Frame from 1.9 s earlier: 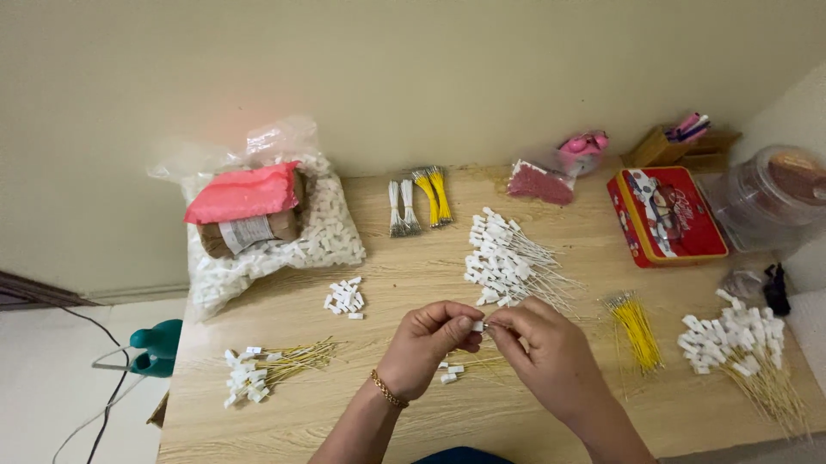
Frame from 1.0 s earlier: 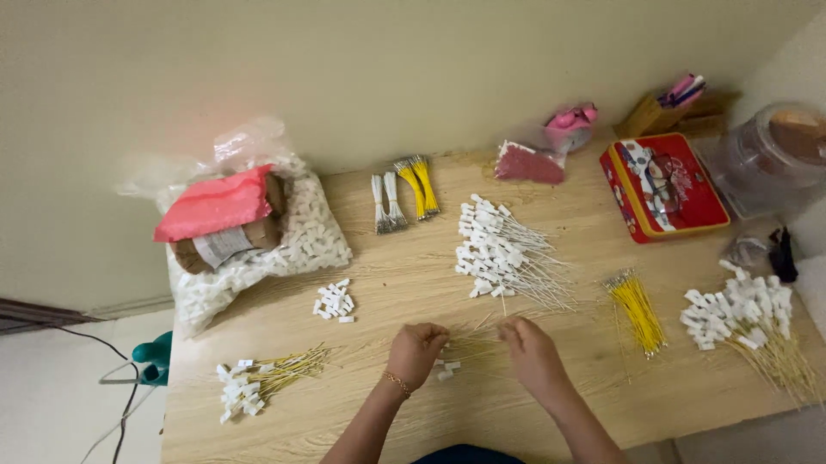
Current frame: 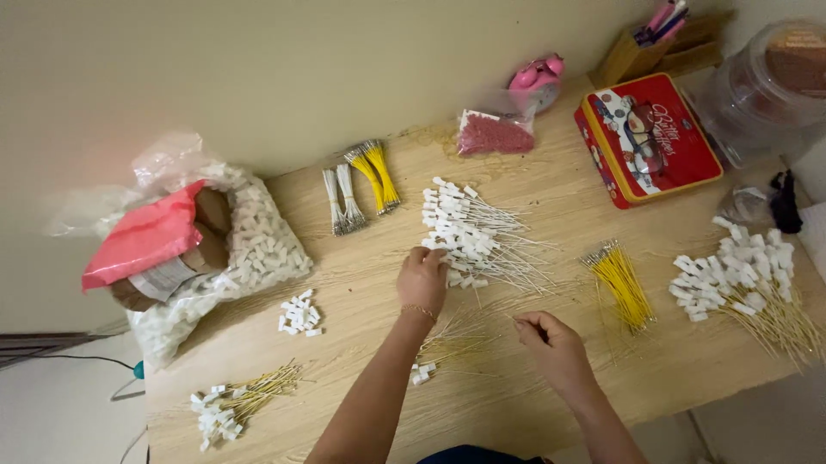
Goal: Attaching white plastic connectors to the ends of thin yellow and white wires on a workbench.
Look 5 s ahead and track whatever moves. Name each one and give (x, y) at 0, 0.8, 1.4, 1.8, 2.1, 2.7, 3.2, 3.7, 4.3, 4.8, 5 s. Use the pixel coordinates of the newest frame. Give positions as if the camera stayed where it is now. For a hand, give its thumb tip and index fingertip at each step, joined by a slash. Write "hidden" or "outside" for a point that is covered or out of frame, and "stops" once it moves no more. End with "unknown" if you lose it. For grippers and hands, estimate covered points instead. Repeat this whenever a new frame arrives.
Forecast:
white connector with wire: (436, 256) (429, 317) (371, 356) (389, 361) (407, 363) (418, 343) hidden hidden hidden hidden hidden
white connector with wire: hidden hidden hidden hidden hidden hidden hidden hidden hidden (452, 272) (444, 324)
thin yellow wire: (520, 320) (444, 330) (385, 368) (406, 364) (421, 366) hidden hidden hidden hidden hidden hidden
few yellow wires: hidden hidden hidden hidden hidden hidden (592, 312) (595, 301) (563, 310) (530, 301) (484, 318)
left hand: (444, 263)/(442, 253) (435, 330)/(433, 313) (370, 366)/(371, 344) (398, 368)/(401, 349) (423, 367)/(426, 354) (424, 348)/(425, 341) (441, 304)/(443, 293) (449, 267)/(450, 255) (460, 245)/(463, 242) (454, 278)/(457, 271) (441, 333)/(441, 321)
right hand: (519, 329)/(514, 323) (454, 338)/(455, 334) (401, 379)/(397, 372) (419, 373)/(415, 366) (428, 371)/(428, 371) (629, 294)/(632, 295) (595, 321)/(606, 325) (600, 307)/(600, 304) (551, 323)/(546, 318) (504, 317)/(499, 308) (460, 337)/(458, 336)

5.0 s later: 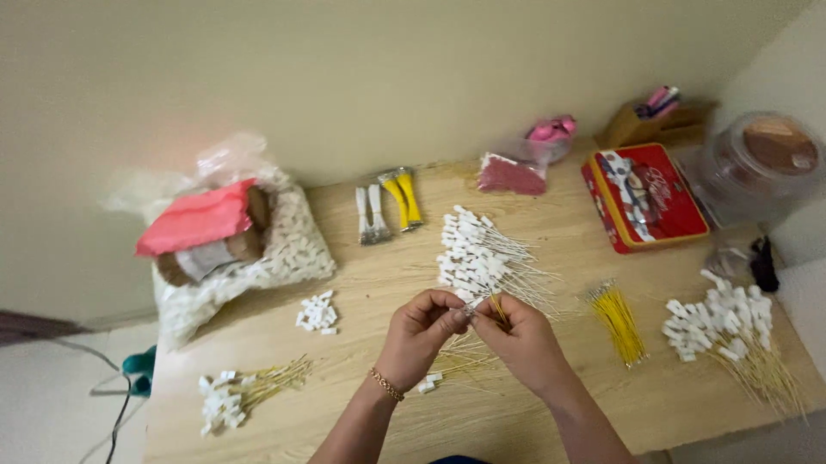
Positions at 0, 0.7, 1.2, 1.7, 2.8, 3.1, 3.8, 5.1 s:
white connector with wire: (465, 311) (437, 335) (442, 342) (448, 349) hidden hidden hidden hidden
white connector with wire: hidden hidden hidden hidden hidden hidden (432, 324) (426, 343)
few yellow wires: (498, 309) (478, 342) (478, 341) (464, 341) (529, 321) (519, 324) (489, 338) (461, 346)
left hand: (461, 318)/(462, 308) (430, 339)/(432, 324) (428, 338)/(435, 329) (437, 347)/(440, 340) (464, 313)/(453, 300) (464, 306)/(460, 301) (441, 334)/(445, 316) (431, 355)/(449, 335)
right hand: (477, 325)/(475, 324) (468, 354)/(466, 337) (469, 353)/(462, 343) (461, 362)/(462, 357) (519, 328)/(516, 327) (512, 332)/(504, 330) (469, 345)/(466, 335) (453, 355)/(447, 345)

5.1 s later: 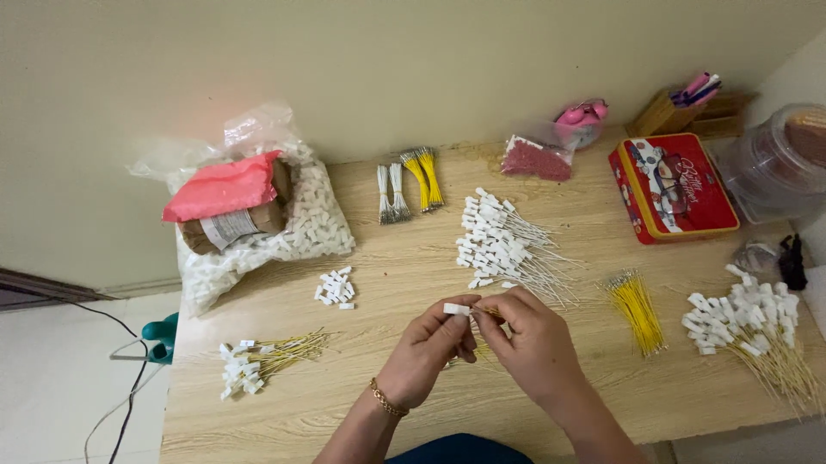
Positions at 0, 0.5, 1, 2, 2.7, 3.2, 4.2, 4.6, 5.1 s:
white connector with wire: (456, 309) (455, 310) (459, 317) (443, 307) (456, 310) (465, 314) (471, 324) (466, 327) (435, 331)
few yellow wires: (492, 313) (486, 314) (482, 322) (482, 305) (491, 315) (494, 322) (493, 324) (482, 318) (474, 322)
left hand: (461, 321)/(479, 303) (442, 302)/(454, 295) (448, 309)/(453, 309) (445, 313)/(448, 286) (455, 312)/(460, 299) (452, 312)/(453, 300) (459, 323)/(462, 313) (452, 325)/(455, 316) (433, 332)/(436, 328)
right hand: (483, 322)/(478, 311) (479, 326)/(476, 316) (474, 330)/(472, 325) (482, 318)/(480, 305) (493, 323)/(485, 314) (488, 328)/(490, 325) (486, 335)/(488, 326) (479, 341)/(481, 331) (478, 332)/(472, 328)

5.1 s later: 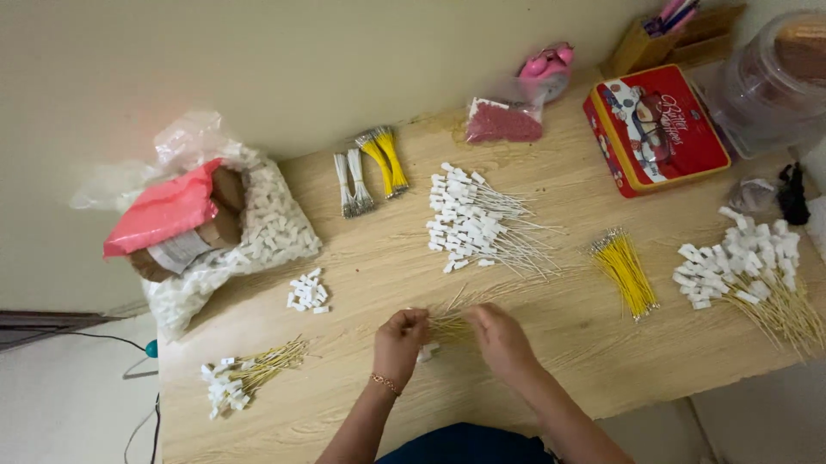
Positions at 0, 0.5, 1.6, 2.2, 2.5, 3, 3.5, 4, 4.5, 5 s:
white connector with wire: hidden hidden (442, 319) (432, 317) (439, 327) (442, 326) (441, 327) (419, 323) hidden hidden
few yellow wires: (465, 311) (518, 303) (461, 314) (455, 322) (459, 323) (457, 315) (454, 312) hidden hidden hidden
small bunch of yellow wires: hidden hidden hidden hidden hidden hidden hidden hidden (620, 265) (671, 246)
left hand: (425, 323)/(428, 318) (465, 257)/(466, 245) (445, 330)/(445, 311) (428, 326)/(432, 307) (439, 333)/(443, 318) (437, 330)/(443, 320) (436, 330)/(440, 318) (432, 322)/(431, 314) (488, 283)/(490, 270) (498, 287)/(498, 278)
right hand: (470, 321)/(463, 317) (513, 310)/(513, 306) (474, 323)/(474, 309) (465, 335)/(463, 326) (458, 336)/(454, 330) (462, 336)/(463, 334) (456, 331)/(456, 333) (623, 272)/(625, 259) (617, 267)/(627, 271) (673, 256)/(675, 254)

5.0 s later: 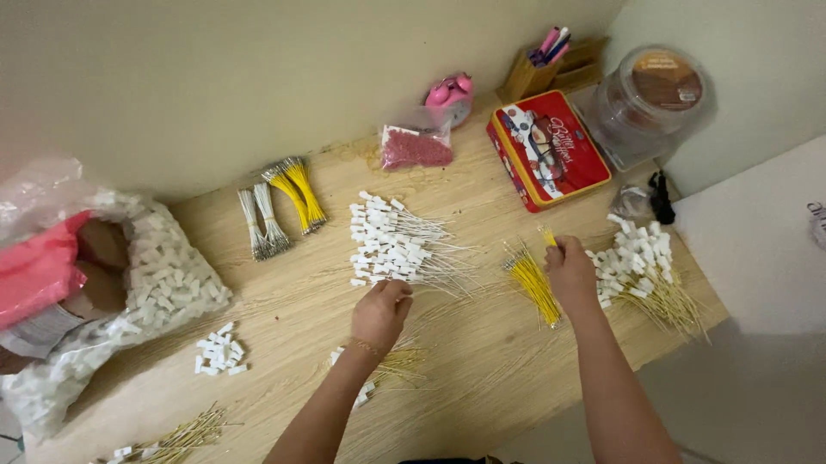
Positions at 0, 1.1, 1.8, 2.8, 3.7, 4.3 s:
white connector with wire: (404, 294) (353, 332) (337, 352) (347, 360) hidden hidden
small bunch of yellow wires: (550, 240) (495, 300) (384, 346) (375, 354) (433, 302) (419, 310)
left hand: (410, 303)/(409, 294) (358, 342)/(357, 324) (334, 359)/(339, 336) (341, 364)/(349, 349) (375, 292)/(373, 282) (371, 306)/(366, 292)
right hand: (552, 248)/(554, 246) (492, 310)/(501, 308) (369, 359)/(370, 354) (369, 369)/(371, 368) (425, 313)/(426, 318) (404, 320)/(411, 326)

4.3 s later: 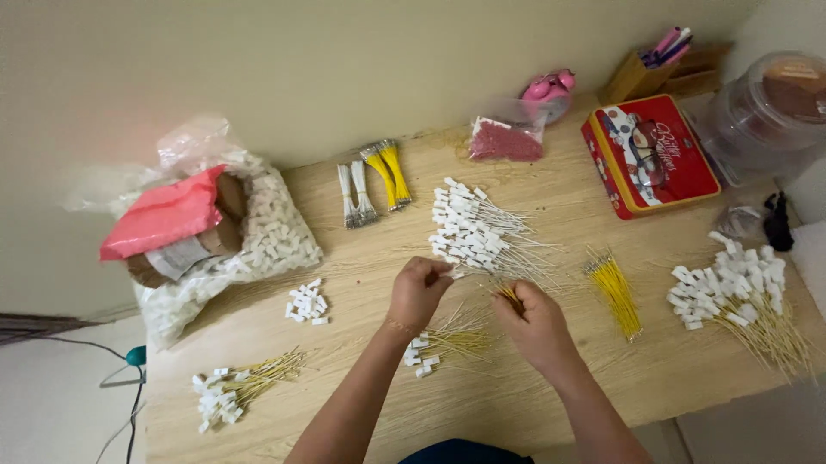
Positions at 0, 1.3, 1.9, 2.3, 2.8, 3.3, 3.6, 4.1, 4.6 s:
white connector with wire: (450, 273) (439, 316) hidden hidden hidden hidden hidden hidden hidden
white connector with wire: hidden hidden hidden (435, 279) (425, 315) (432, 316) (440, 321) (437, 328) hidden
small bunch of yellow wires: (507, 294) (457, 307) (515, 285) (499, 289) (466, 314) (475, 311) (471, 314) (449, 322) (533, 277)
left hand: (453, 285)/(450, 271) (427, 317)/(429, 308) (425, 273)/(428, 263) (435, 286)/(435, 277) (419, 317)/(426, 307) (420, 314)/(430, 306) (430, 320)/(439, 312) (428, 328)/(434, 324) (425, 300)/(415, 293)
right hand: (492, 300)/(497, 308) (450, 316)/(459, 324) (514, 290)/(510, 298) (479, 297)/(481, 301) (451, 326)/(449, 311) (457, 325)/(459, 326) (454, 327)/(455, 322) (445, 329)/(453, 337) (528, 284)/(524, 270)

